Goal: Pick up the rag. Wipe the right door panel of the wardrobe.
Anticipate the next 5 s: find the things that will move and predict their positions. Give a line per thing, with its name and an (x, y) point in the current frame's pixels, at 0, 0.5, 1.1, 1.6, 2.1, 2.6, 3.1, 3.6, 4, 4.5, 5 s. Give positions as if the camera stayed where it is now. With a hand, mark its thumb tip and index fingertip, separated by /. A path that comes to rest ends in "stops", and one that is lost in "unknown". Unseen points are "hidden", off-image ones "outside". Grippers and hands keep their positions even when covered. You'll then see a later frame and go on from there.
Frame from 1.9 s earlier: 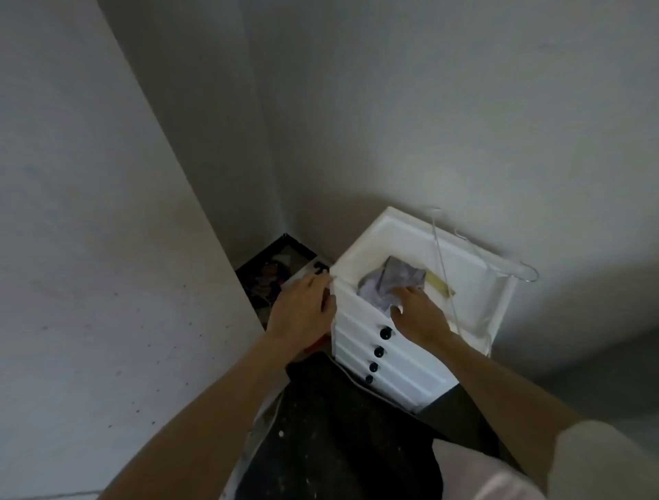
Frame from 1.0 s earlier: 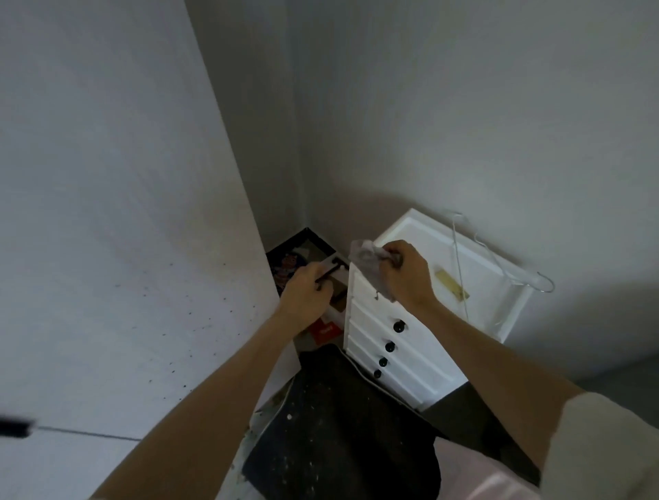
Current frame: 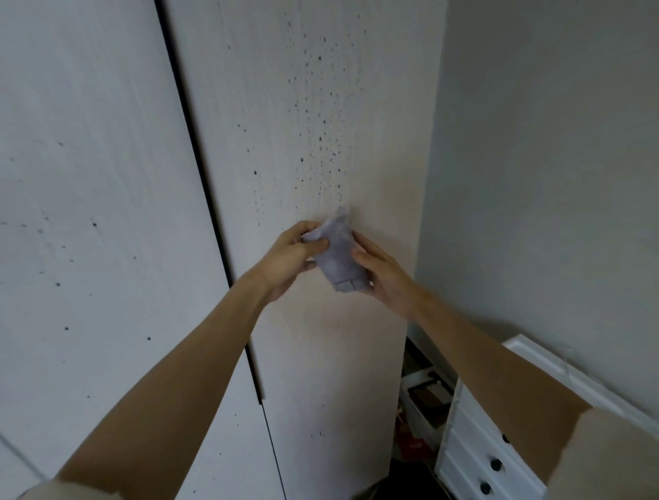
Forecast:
lavender-gray rag: (339, 254) (340, 226) (317, 64) outside outside outside outside outside outside outside outside
left hand: (329, 241)/(331, 235) (335, 214)/(337, 163) (297, 49)/(276, 29) outside outside outside outside outside outside outside outside
right hand: (344, 248)/(342, 237) (347, 217)/(344, 219) (329, 41)/(305, 56) outside outside outside outside outside outside outside outside

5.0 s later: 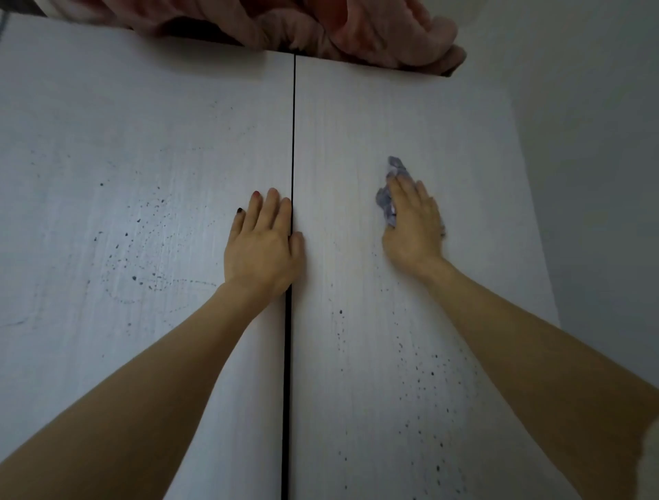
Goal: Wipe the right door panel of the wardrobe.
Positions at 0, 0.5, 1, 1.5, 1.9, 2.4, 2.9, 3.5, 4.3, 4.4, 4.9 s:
lavender-gray rag: (395, 196) (443, 254) (471, 309) (381, 312) (423, 276) (353, 259) (348, 451) (402, 430) (524, 428) (479, 473) (442, 473)
left hand: (293, 227)/(282, 192) (290, 283)/(281, 248) (285, 318)/(279, 272) (289, 320)/(282, 285) (292, 324)/(283, 287) (287, 329)/(283, 292) (285, 351)/(280, 312) (290, 391)/(278, 347) (288, 417)/(279, 371) (286, 444)/(276, 397) outside/(275, 459)
right hand: (398, 221)/(396, 169) (439, 277)/(455, 229) (470, 334)/(489, 278) (389, 337)/(375, 286) (424, 301)/(436, 247) (366, 286)/(357, 231) (377, 490)/(326, 450) (423, 460)/(395, 413) (516, 462)/(539, 411) outside/(486, 449) outside/(448, 452)

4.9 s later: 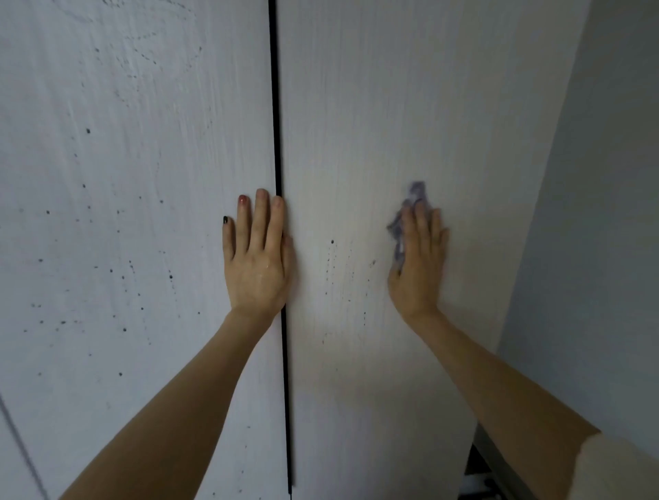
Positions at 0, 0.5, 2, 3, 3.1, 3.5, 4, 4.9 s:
lavender-gray rag: (408, 219) (364, 180) (399, 338) (466, 298) (463, 297) (415, 365) (343, 409) (347, 373)
left hand: (281, 233)/(270, 196) (279, 259)/(272, 222) (273, 288)/(270, 248) (293, 333)/(277, 296) (294, 338)/(278, 301) (296, 354)/(276, 318) (283, 377)/(277, 336) (286, 420)/(279, 379)
right hand: (403, 256)/(416, 203) (371, 216)/(370, 165) (411, 360)/(398, 329) (479, 320)/(475, 291) (471, 327)/(468, 294) (405, 378)/(419, 354) (361, 432)/(343, 405) (359, 385)/(344, 365)

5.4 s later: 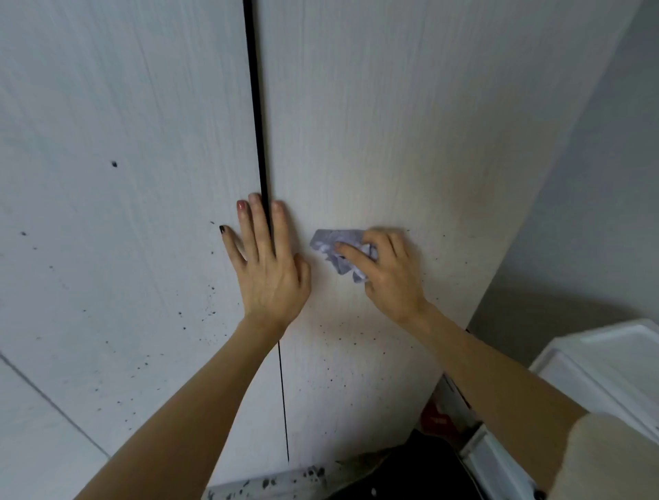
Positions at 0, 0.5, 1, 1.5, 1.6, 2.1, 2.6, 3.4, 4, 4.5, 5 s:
lavender-gray rag: (343, 250) (363, 285) (390, 270) (473, 233) (446, 274) (498, 188) (467, 297) (346, 303) (303, 286) (337, 310) (336, 384)
left hand: (288, 250)/(271, 201) (306, 257)/(297, 213) (332, 270)/(333, 232) (305, 275)/(285, 241) (304, 280)/(285, 246) (305, 255)/(279, 216) (295, 310)/(279, 278) (267, 325)/(261, 295) (265, 318)/(258, 285) (273, 346)/(266, 319) (286, 344)/(269, 320)
right hand: (357, 261)/(340, 239) (374, 290)/(360, 280) (401, 285)/(392, 268) (473, 261)/(486, 231) (439, 301)/(450, 270) (486, 207)/(516, 174) (453, 310)/(476, 288) (347, 326)/(342, 299) (320, 306)/(305, 285) (353, 329)/(344, 311) (352, 392)/(338, 383)

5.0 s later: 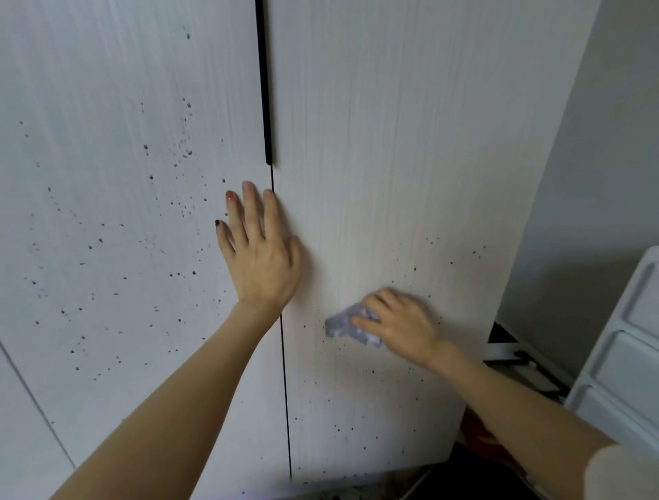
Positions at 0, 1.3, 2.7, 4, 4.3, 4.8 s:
lavender-gray rag: (352, 324) (432, 301) (379, 349) (310, 316) (300, 413) (323, 388)
left hand: (284, 237)/(262, 194) (308, 227)/(264, 200) (301, 253)/(271, 221) (264, 333)/(266, 305) (265, 357)/(262, 328) (264, 359)/(261, 332)
right hand: (374, 337)/(355, 319) (448, 318)/(436, 292) (392, 362)/(384, 344) (320, 330)/(312, 307) (301, 422)/(292, 404) (327, 390)/(324, 372)

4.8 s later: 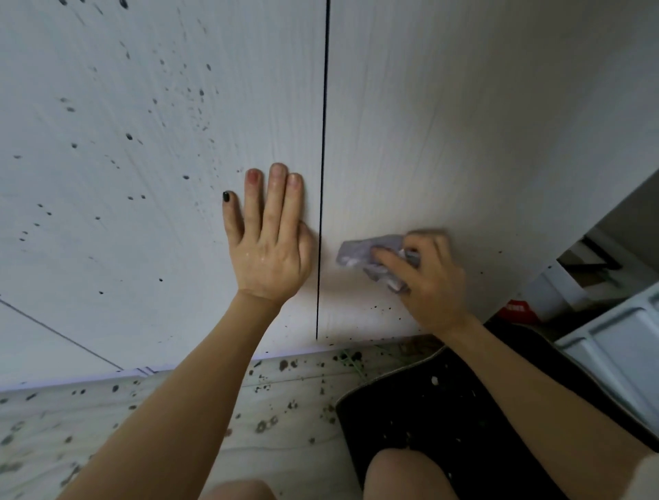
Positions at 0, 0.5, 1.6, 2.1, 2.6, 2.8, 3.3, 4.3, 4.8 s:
lavender-gray rag: (375, 260) (405, 307) (536, 217) (487, 298) (413, 332) (437, 329) (377, 343) (422, 319) (408, 319)
left hand: (291, 218)/(289, 171) (305, 223)/(284, 179) (337, 212)/(287, 180) (324, 229)/(290, 195) (329, 238)/(303, 204) (329, 240)/(304, 206) (328, 241)/(304, 210) (328, 241)/(305, 208) (300, 274)/(293, 246)
right hand: (380, 262)/(379, 239) (419, 321)/(411, 310) (535, 244)/(550, 223) (488, 291)/(493, 286) (419, 328)/(416, 326) (443, 315)/(447, 321) (386, 343)/(376, 337) (424, 314)/(429, 315) (413, 322)/(412, 320)

